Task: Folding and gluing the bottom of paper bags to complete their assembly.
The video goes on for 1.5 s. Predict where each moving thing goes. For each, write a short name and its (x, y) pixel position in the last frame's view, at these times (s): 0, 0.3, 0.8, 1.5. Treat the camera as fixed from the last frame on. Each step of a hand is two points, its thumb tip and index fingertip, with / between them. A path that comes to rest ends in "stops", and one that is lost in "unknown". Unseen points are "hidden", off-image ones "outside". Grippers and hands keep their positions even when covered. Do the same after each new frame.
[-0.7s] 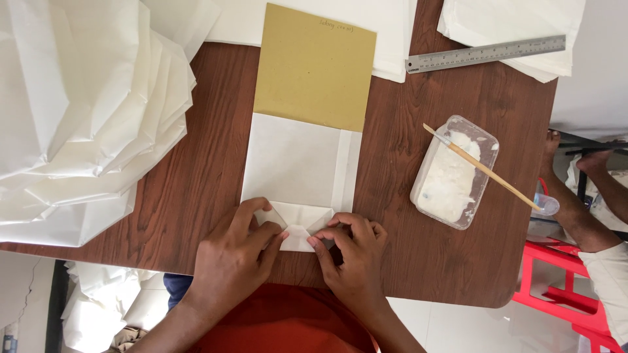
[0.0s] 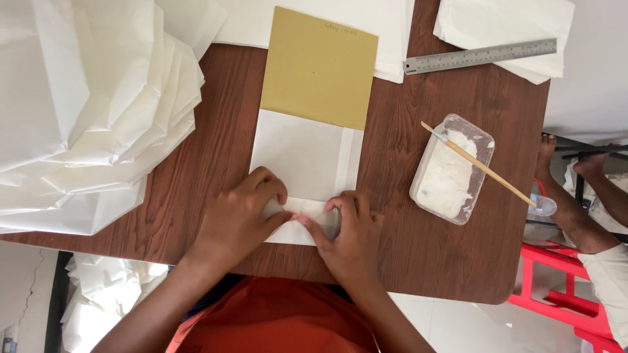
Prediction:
left hand: (288, 213)/(278, 210) (289, 214)/(280, 201) (288, 215)/(282, 198) (274, 234)/(290, 208)
right hand: (302, 221)/(328, 213) (321, 239)/(335, 215) (310, 240)/(330, 203) (308, 217)/(319, 209)

